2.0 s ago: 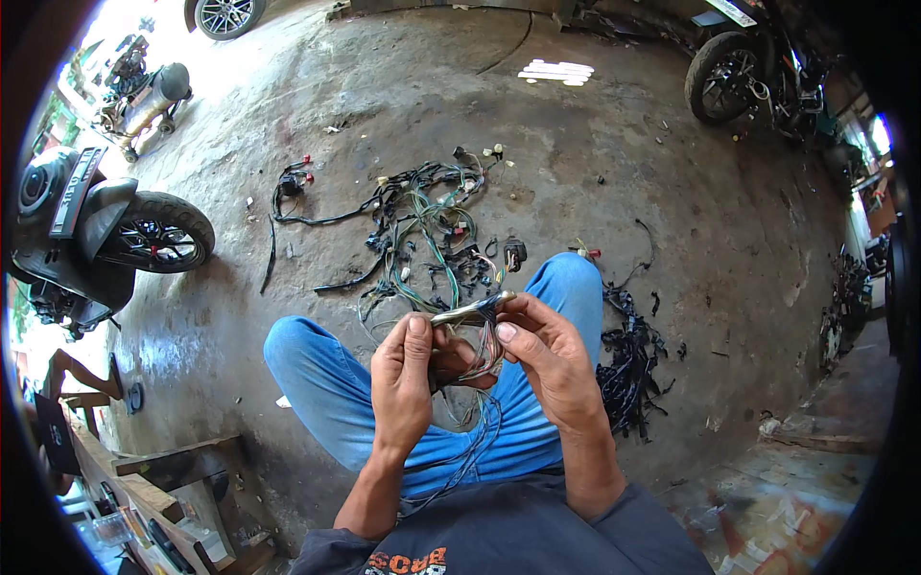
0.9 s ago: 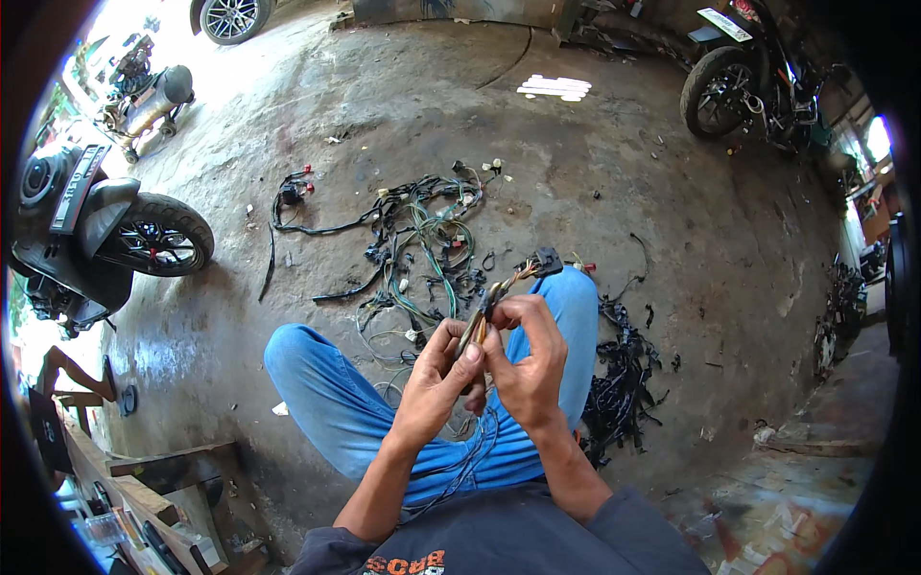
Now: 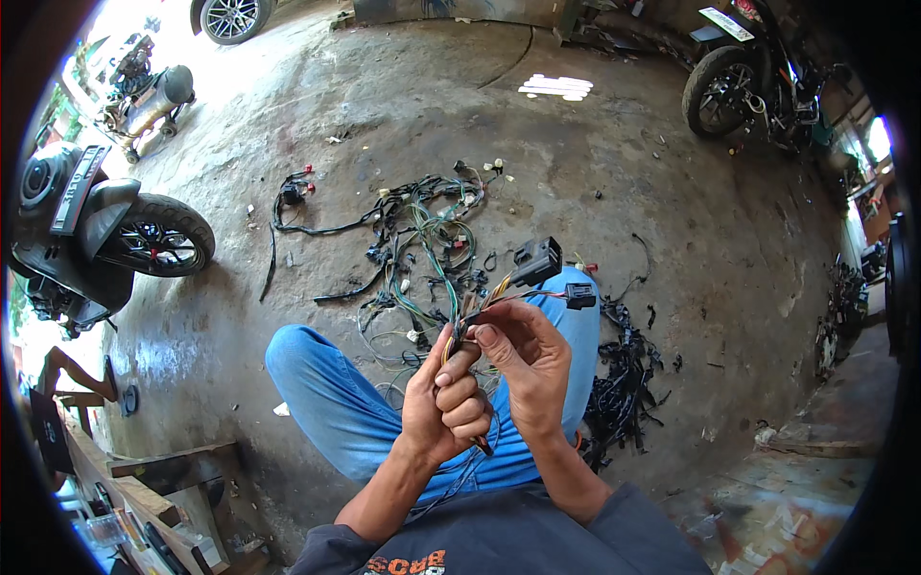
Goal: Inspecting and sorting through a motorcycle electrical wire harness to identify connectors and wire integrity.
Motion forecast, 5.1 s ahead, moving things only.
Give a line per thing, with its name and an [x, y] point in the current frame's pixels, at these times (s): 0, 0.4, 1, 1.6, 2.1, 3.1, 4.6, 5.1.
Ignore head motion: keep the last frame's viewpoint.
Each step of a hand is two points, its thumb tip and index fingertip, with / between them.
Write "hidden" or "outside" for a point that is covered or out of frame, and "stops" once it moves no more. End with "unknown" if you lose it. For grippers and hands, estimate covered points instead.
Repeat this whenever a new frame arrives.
multicolored wire harness with black connectors: [455, 345] [466, 358] [484, 377] [485, 379] [473, 377] [538, 313] [495, 319] [509, 324]
left hand: [437, 329]/[435, 379] [454, 341]/[443, 395] [481, 360]/[449, 411] [483, 363]/[452, 415] [471, 357]/[440, 415] [488, 373]/[490, 364] [450, 339]/[468, 369] [461, 348]/[485, 372]
right hand: [484, 334]/[487, 311] [500, 323]/[504, 310] [505, 310]/[519, 296] [524, 310]/[517, 295] [491, 369]/[473, 324] [615, 264]/[619, 235] [515, 332]/[500, 296] [501, 352]/[478, 332]

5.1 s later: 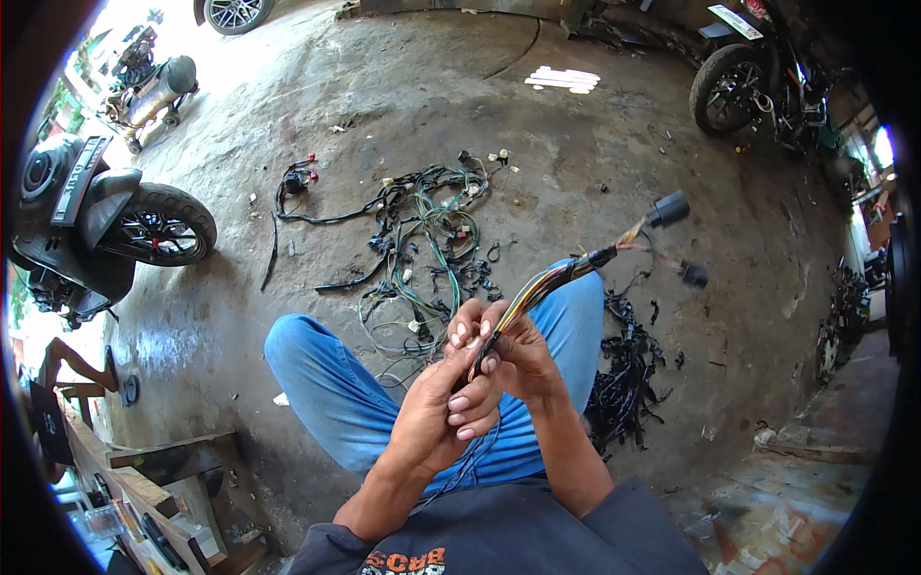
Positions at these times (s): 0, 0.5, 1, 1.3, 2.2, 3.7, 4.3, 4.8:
multicolored wire harness with black connectors: [509, 316] [450, 298] [458, 322] [485, 318] [463, 275] [452, 268] [490, 357] [411, 258]
strip of black electrical tape: hidden [482, 317] [582, 250] [559, 246] [508, 289] [490, 293] [687, 245] [667, 358]
left hand: [461, 339]/[484, 364] [426, 327]/[433, 345] [416, 347]/[449, 353] [448, 311]/[508, 319] [474, 285]/[468, 289] [461, 275]/[458, 273] [472, 354]/[493, 335] [399, 242]/[442, 232]
right hand: [501, 344]/[479, 323] [490, 323]/[486, 324] [626, 252]/[609, 244] [618, 254]/[582, 260] [535, 319]/[548, 337] [541, 314]/[534, 320] [675, 249]/[669, 256] [648, 352]/[654, 345]

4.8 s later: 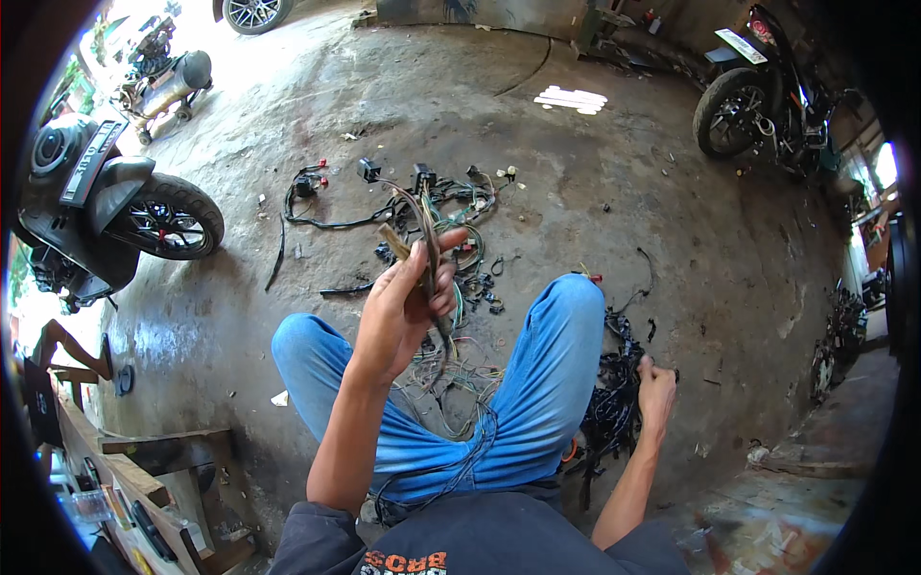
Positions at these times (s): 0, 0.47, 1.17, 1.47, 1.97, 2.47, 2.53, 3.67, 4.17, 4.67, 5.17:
multicolored wire harness with black connectors: [429, 262] [467, 267] [453, 303] [463, 301] [460, 295] [496, 299] [487, 310] [442, 338] [448, 335] [459, 342] [476, 336]
left hand: [419, 245]/[459, 239] [413, 206]/[470, 182] [418, 260]/[477, 245] [432, 271]/[477, 259] [452, 294]/[454, 284] [471, 331]/[471, 322] [458, 326]/[459, 317] [374, 321]/[378, 304] [380, 314]/[386, 298] [409, 313]/[415, 300] [430, 304]/[439, 296]
right hand: [647, 369]/[653, 362] [497, 342]/[503, 319] [485, 359]/[464, 370] [496, 354]/[471, 365] [494, 352]/[474, 361] [494, 316]/[490, 302] [496, 315]/[491, 303] [516, 319]/[495, 293] [515, 319]/[498, 295] [560, 289]/[540, 291] [598, 267]/[575, 275]

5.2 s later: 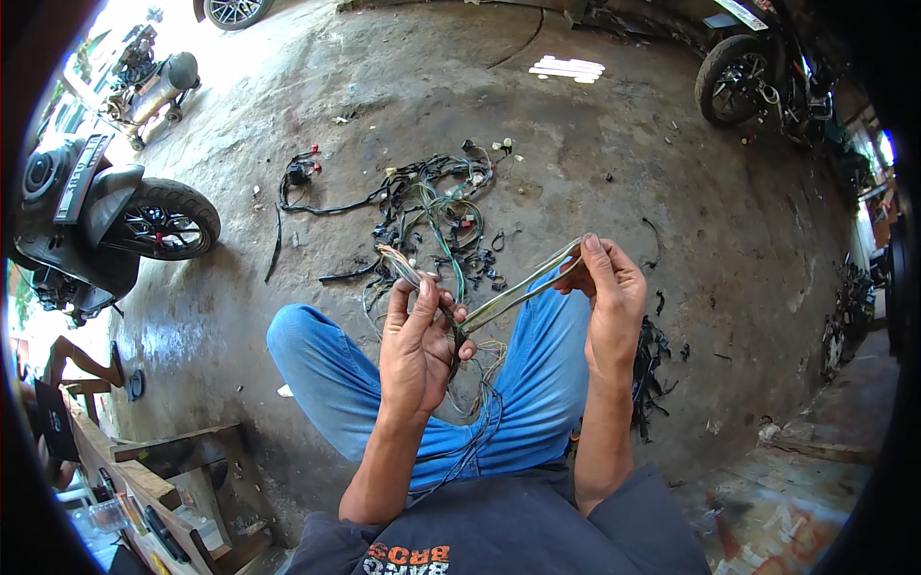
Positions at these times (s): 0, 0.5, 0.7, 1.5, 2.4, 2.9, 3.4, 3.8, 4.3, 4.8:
multicolored wire harness with black connectors: [468, 319] [459, 295] [464, 299] [478, 294] [497, 298] [474, 306] [453, 334] [451, 328] [469, 317] [507, 300]
left hand: [418, 289]/[427, 279] [412, 270]/[427, 264] [417, 270]/[434, 262] [479, 293]/[472, 279] [503, 328]/[495, 308] [486, 325]/[477, 307] [420, 322]/[419, 308] [405, 311]/[404, 300] [417, 294]/[424, 280] [490, 333]/[496, 311]
right hand: [594, 240]/[571, 250] [542, 294]/[527, 282] [522, 311]/[526, 291] [516, 313]/[515, 316] [509, 323]/[505, 322] [501, 328]/[498, 323] [483, 340]/[480, 328] [490, 327]/[485, 317] [509, 307]/[499, 303] [541, 285]/[524, 284]

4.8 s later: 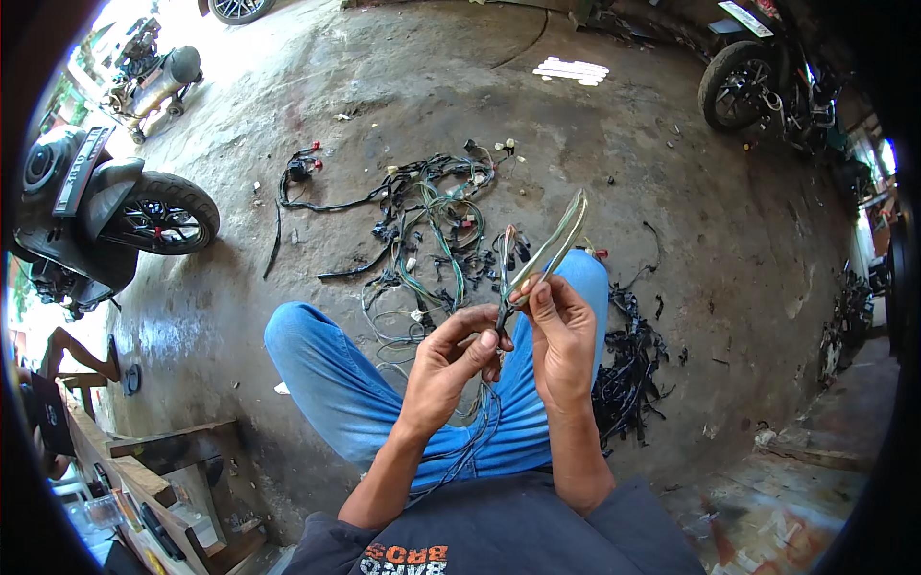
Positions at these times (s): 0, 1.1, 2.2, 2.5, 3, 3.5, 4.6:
multicolored wire harness with black connectors: [508, 302] [521, 308] [521, 315] [527, 316] [553, 337] [583, 328] [514, 302]
left hand: [490, 335]/[497, 313] [502, 354]/[501, 336] [461, 341]/[433, 349] [464, 347]/[437, 355] [516, 367]/[510, 347] [545, 374]/[537, 355] [493, 344]/[491, 342]
right hand: [542, 287]/[525, 286] [543, 306]/[520, 284] [575, 313]/[562, 290] [582, 310]/[559, 293] [592, 325]/[593, 338] [591, 324]/[593, 348] [512, 313]/[496, 330]

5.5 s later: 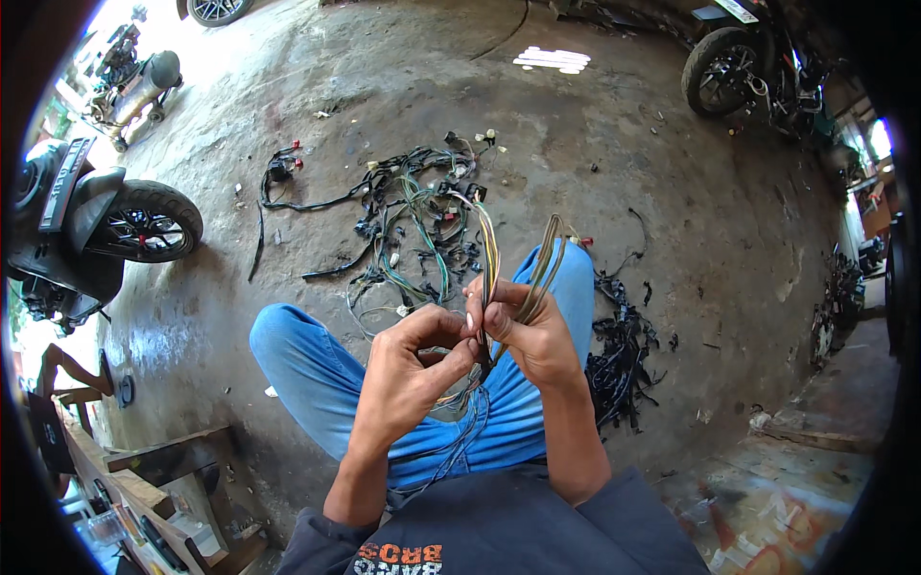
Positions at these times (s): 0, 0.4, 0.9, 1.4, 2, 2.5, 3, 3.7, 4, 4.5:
multicolored wire harness with black connectors: [491, 299] [493, 309] [482, 312] [465, 302] [451, 305] [465, 305] [463, 309] [473, 297] stops
left hand: [476, 346]/[473, 336] [479, 341]/[484, 335] [462, 330]/[464, 320] [441, 318]/[455, 326] [435, 316]/[442, 325] [449, 314]/[451, 316] [448, 322]/[436, 301] [458, 328]/[455, 305] [460, 324]/[456, 306] [451, 323]/[456, 314]
right hand: [486, 310]/[472, 319] [489, 313]/[470, 323] [477, 287]/[462, 279] [461, 312]/[454, 301] [458, 316]/[461, 306] [471, 311]/[469, 294] [491, 285]/[474, 262] [472, 284]/[477, 281] stops

